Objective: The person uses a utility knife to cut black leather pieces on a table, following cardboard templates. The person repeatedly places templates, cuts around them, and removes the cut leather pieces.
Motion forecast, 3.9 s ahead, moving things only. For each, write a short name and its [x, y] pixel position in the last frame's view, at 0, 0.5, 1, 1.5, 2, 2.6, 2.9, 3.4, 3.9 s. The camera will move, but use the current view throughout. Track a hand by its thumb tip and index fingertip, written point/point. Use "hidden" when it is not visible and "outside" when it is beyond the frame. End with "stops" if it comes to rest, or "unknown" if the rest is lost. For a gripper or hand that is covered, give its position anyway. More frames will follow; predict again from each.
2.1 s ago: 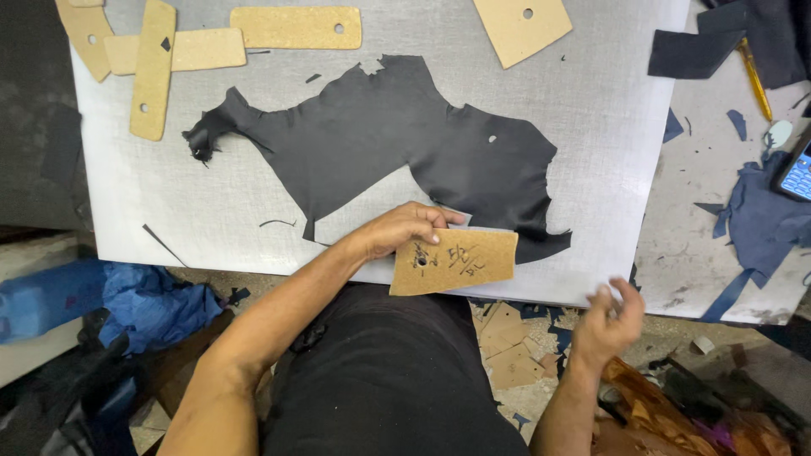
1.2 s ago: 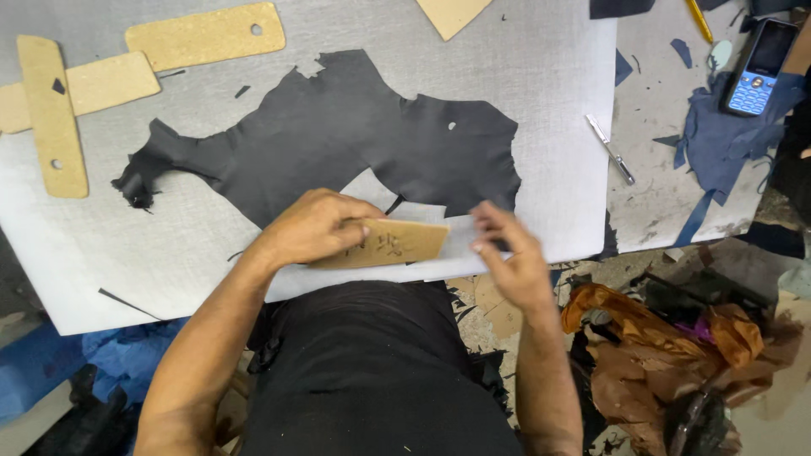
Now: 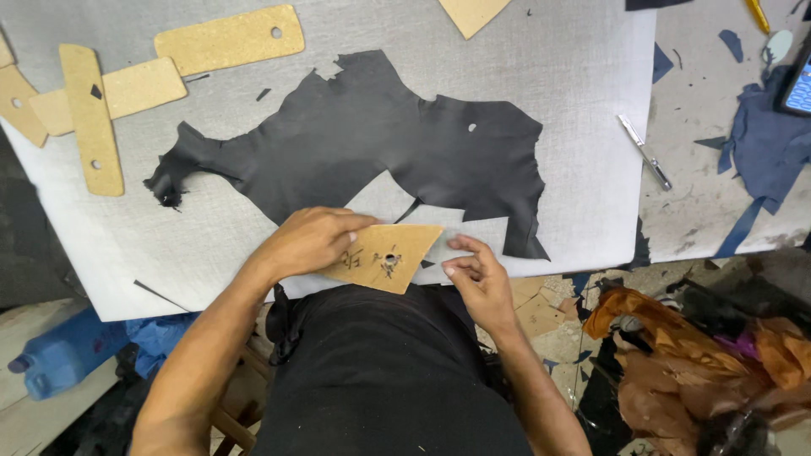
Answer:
tapered four-sided cardboard template: [383, 256] [430, 150] [422, 149] [403, 195] [430, 175] [430, 149] [426, 146] [425, 141] [418, 136]
left hand: [356, 234]/[379, 220] [383, 160]/[395, 152] [395, 164]/[401, 137] [380, 180]/[385, 160] [399, 218]/[415, 202] [373, 168]/[383, 145] [371, 162]/[384, 141] [365, 150]/[381, 134] [354, 150]/[376, 124]
right hand: [445, 269]/[452, 241] [476, 217]/[467, 206] [436, 228]/[437, 215] [411, 250]/[410, 246] [472, 234]/[466, 216] [451, 228]/[464, 205] [454, 224]/[463, 203] [454, 220]/[461, 198] [454, 218]/[458, 196]

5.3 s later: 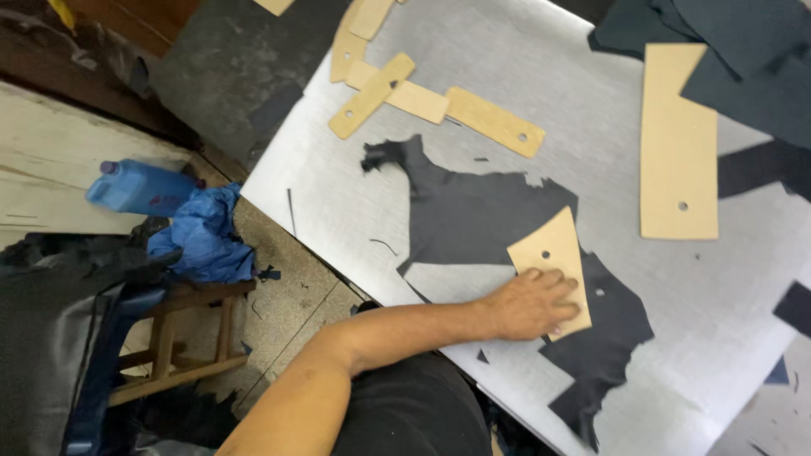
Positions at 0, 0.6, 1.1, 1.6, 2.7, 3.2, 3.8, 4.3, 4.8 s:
small notched cardboard template marked DL: [371, 16] outside [501, 173] [741, 430] [592, 344] [598, 349] [602, 350] [602, 352] [598, 338]
silver utility knife: hidden hidden [548, 395] outside [644, 396] [729, 424] [647, 322] [648, 358] [588, 425]
left hand: [557, 335]/[576, 312] outside [472, 187]/[473, 178] [551, 341]/[574, 320] [562, 358]/[594, 325] [569, 374]/[602, 338] [577, 365]/[612, 338] [583, 360]/[623, 335] [612, 373]/[617, 357]

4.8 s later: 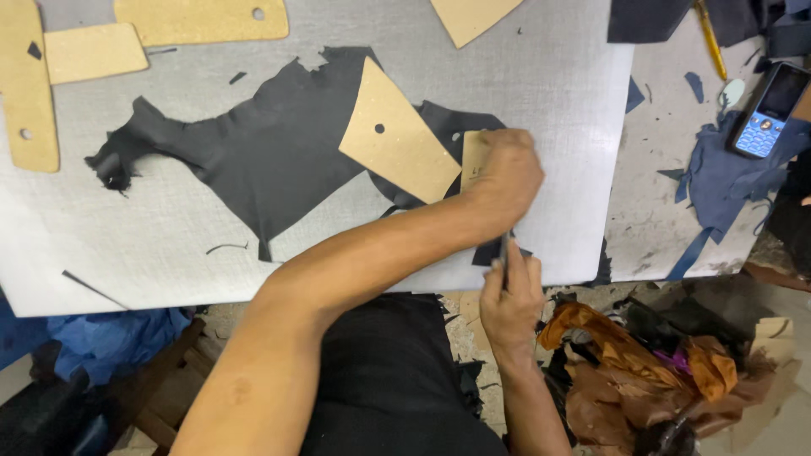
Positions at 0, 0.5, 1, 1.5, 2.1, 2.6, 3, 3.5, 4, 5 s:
small notched cardboard template marked DL: [479, 165] [491, 159] [487, 146] [488, 175] stops
silver utility knife: [504, 257] [471, 163] [468, 149] [470, 226] [481, 234] [478, 252] [471, 254] [501, 251] [502, 254] [493, 241]
left hand: [505, 189]/[502, 171] [497, 178]/[501, 161] [503, 172]/[509, 154] [507, 154]/[506, 157] [489, 181]/[487, 166] [477, 199]/[487, 160] [477, 197]/[490, 161] [474, 199]/[490, 160] [472, 199]/[486, 160] [483, 203]/[492, 153]
right hand: [496, 260]/[506, 237] [464, 177]/[475, 148] [451, 193]/[472, 165] [464, 229]/[471, 210] [484, 254]/[474, 227] [474, 272]/[485, 251] [459, 268]/[475, 248] [503, 265]/[498, 243] [503, 261]/[496, 241] [477, 258]/[495, 239]

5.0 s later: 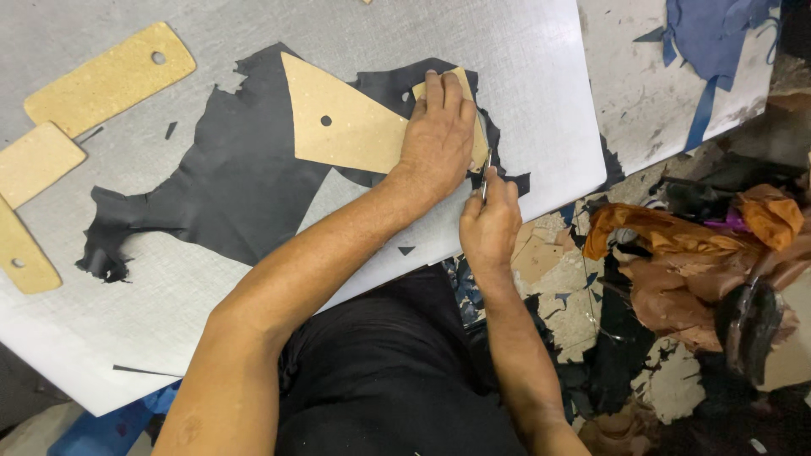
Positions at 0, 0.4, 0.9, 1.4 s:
small notched cardboard template marked DL: [455, 120] [457, 123] [445, 137] outside
silver utility knife: [487, 180] [523, 181] [549, 137] [544, 153]
ragged black leather offcut: [504, 184] [493, 193] [507, 212] [507, 212]
left hand: [463, 146]/[450, 92] [463, 155]/[449, 92] [449, 120]/[439, 84] [563, 39]/[577, 26]
right hand: [478, 203]/[488, 177] [545, 214]/[535, 196] [552, 129]/[556, 119] [550, 141]/[554, 133]

